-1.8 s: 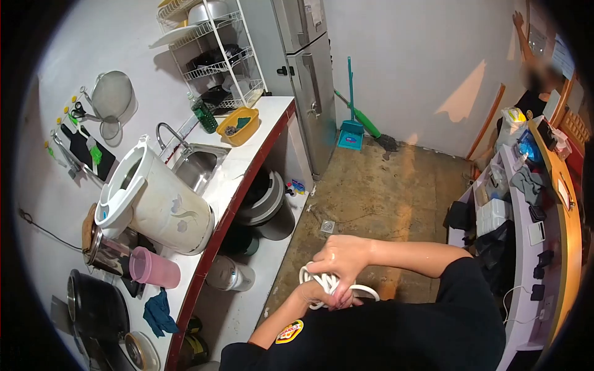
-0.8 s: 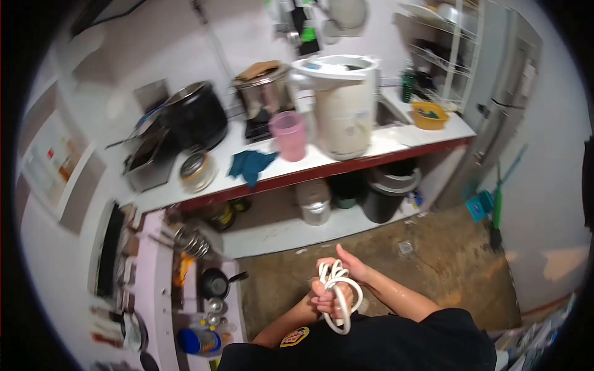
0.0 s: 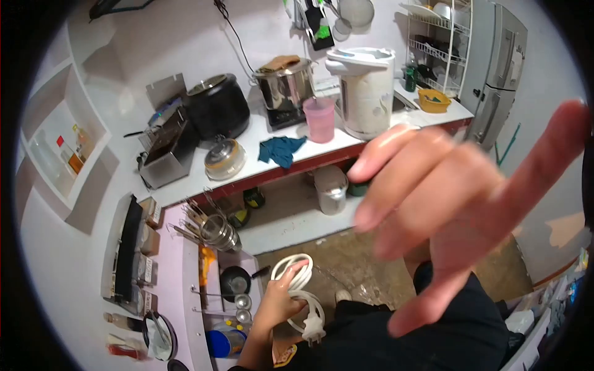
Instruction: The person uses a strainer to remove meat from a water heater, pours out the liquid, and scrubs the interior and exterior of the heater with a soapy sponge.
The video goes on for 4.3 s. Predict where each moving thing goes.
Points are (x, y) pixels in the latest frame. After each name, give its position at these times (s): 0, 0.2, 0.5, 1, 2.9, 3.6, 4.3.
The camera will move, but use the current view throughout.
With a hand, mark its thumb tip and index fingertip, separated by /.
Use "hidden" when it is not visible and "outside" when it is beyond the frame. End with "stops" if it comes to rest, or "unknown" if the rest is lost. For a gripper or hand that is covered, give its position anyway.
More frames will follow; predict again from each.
white power cord: (299, 292) (278, 268) (259, 256) (272, 240) hidden hidden hidden
left hand: (303, 300)/(305, 262) (286, 268)/(275, 237) (265, 255)/(254, 235) (275, 239)/(273, 222) unknown
right hand: (384, 297)/(493, 94) (285, 262)/(257, 142) (294, 276)/(251, 226) (280, 248)/(267, 228) unknown

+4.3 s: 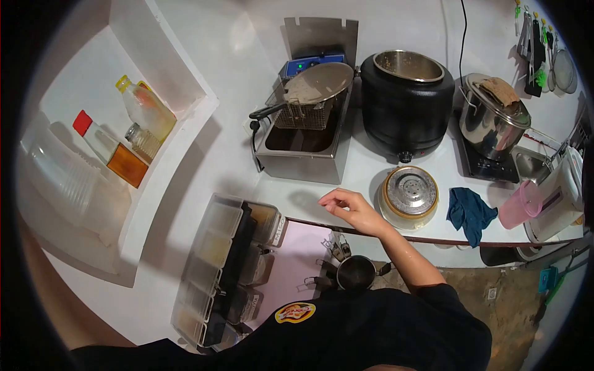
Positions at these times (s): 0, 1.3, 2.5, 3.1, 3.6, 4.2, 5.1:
right hand: (328, 208)/(322, 203) (454, 273)/(453, 267) (517, 313)/(516, 310) (497, 291)/(495, 289) (483, 290)/(481, 287) (472, 289)/(469, 285) (475, 288)/(473, 283)

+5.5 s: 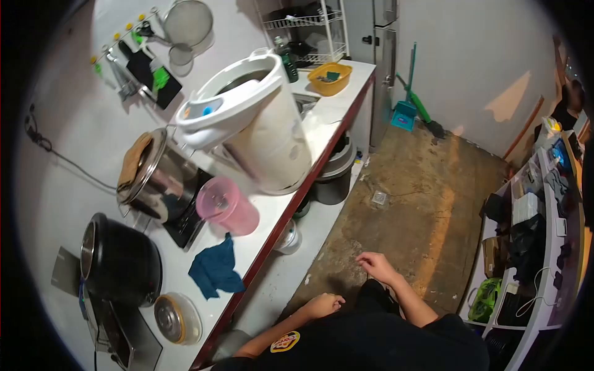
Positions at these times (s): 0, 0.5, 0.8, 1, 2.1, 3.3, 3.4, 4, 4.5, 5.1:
small metal mesh strainer: (180, 57) (180, 57) (180, 57) (180, 57) (180, 57) (180, 57) (180, 57) (173, 57) (175, 46) (187, 19)
left hand: (338, 304)/(343, 300) (402, 199)/(404, 195) (416, 159)/(417, 156) (397, 117)/(398, 117) (360, 76)/(356, 77) (335, 171)/(326, 174) (329, 172)/(320, 175) (292, 175)/(285, 178) (286, 185)/(277, 186) (256, 184)/(246, 181)
right hand: (361, 263)/(358, 260) (435, 189)/(432, 188) (434, 163)/(430, 162) (425, 140)/(421, 138) (357, 55)/(355, 56) (203, 60)/(202, 65) (199, 60)/(198, 66) (179, 61)/(175, 63) (181, 50)/(180, 46) (190, 23)/(189, 14)

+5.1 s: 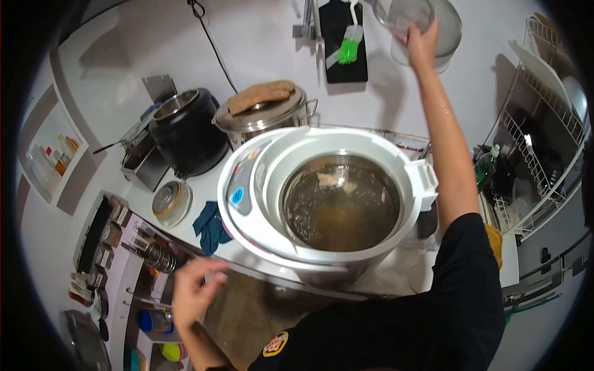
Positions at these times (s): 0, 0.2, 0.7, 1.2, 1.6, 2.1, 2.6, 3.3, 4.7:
small metal mesh strainer: (408, 16) (342, 43) (373, 84) (362, 173) (352, 198) (356, 193) (330, 152) (341, 207) (419, 131)
left hand: (220, 279)/(222, 267) (116, 208)/(108, 181) (173, 120)/(198, 91) (255, 157)/(280, 139) (255, 176)/(258, 166) (247, 171)/(240, 173) (234, 103)/(238, 97) (228, 144)/(229, 132) (342, 119)/(350, 109)
right hand: (409, 25)/(416, 11) (386, 24)/outside (417, 71)/(404, 31) (492, 163)/(483, 130) (488, 226)/(483, 209) (487, 251)/(485, 239) (476, 286)/(475, 275) (486, 268)/(483, 260) (500, 249)/(495, 243)

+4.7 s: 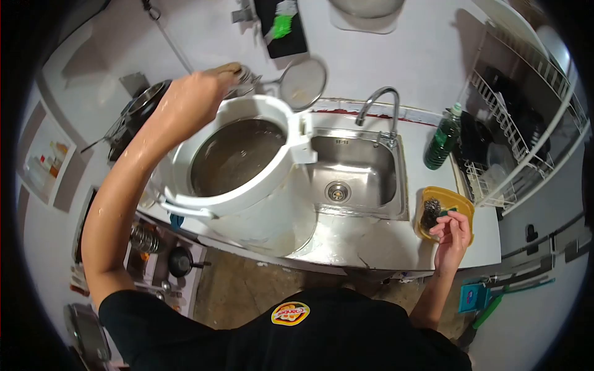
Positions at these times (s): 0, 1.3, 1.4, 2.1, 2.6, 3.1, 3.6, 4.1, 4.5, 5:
small metal mesh strainer: (302, 83) (117, 230) (141, 282) outside hidden hidden hidden hidden outside (172, 174)
black bowl: hidden hidden hidden hidden hidden hidden hidden outside outside (365, 324)
left hand: (218, 89)/(230, 79) (155, 316)/(157, 309) (183, 352)/(183, 346) outside unknown
right hand: (456, 219)/(450, 212) (278, 295)/(270, 294) (271, 305)/(265, 305) outside outside outside outside outside outside (361, 359)/(375, 354)

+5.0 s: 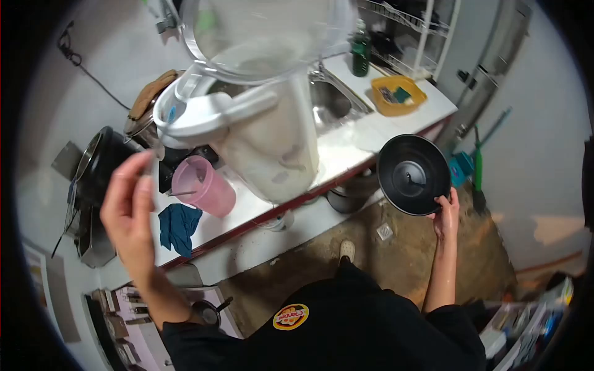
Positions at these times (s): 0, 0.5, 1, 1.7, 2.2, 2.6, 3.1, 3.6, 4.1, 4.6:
small metal mesh strainer: (265, 32) (231, 37) hidden hidden hidden (254, 100) (258, 81) (257, 82) (252, 83) (246, 84)
black bowl: (414, 174) (364, 133) (360, 135) (359, 134) (359, 135) (360, 137) (369, 88) (377, 63) (367, 60) (343, 55)
chunk of boiled meat: hidden hidden hidden hidden hidden (263, 106) (271, 82) (272, 80) (271, 79) (254, 91)
left hand: (149, 180)/(148, 155) (138, 72)/(151, 54) (236, 48)/(236, 45) (228, 71)/(226, 69) (222, 83)/(219, 79) (217, 86)/(209, 83) (183, 75)/(169, 81) (173, 83)/(157, 87) (166, 83)/(161, 99) (162, 90)/(150, 104)
right hand: (438, 200)/(441, 188) (392, 140)/(391, 129) (385, 143)/(385, 133) (385, 142)/(384, 134) (384, 142)/(382, 136) (383, 149)/(380, 139) (402, 101)/(389, 91) (421, 75)/(405, 63) (427, 66)/(403, 54) (414, 49)/(384, 39)

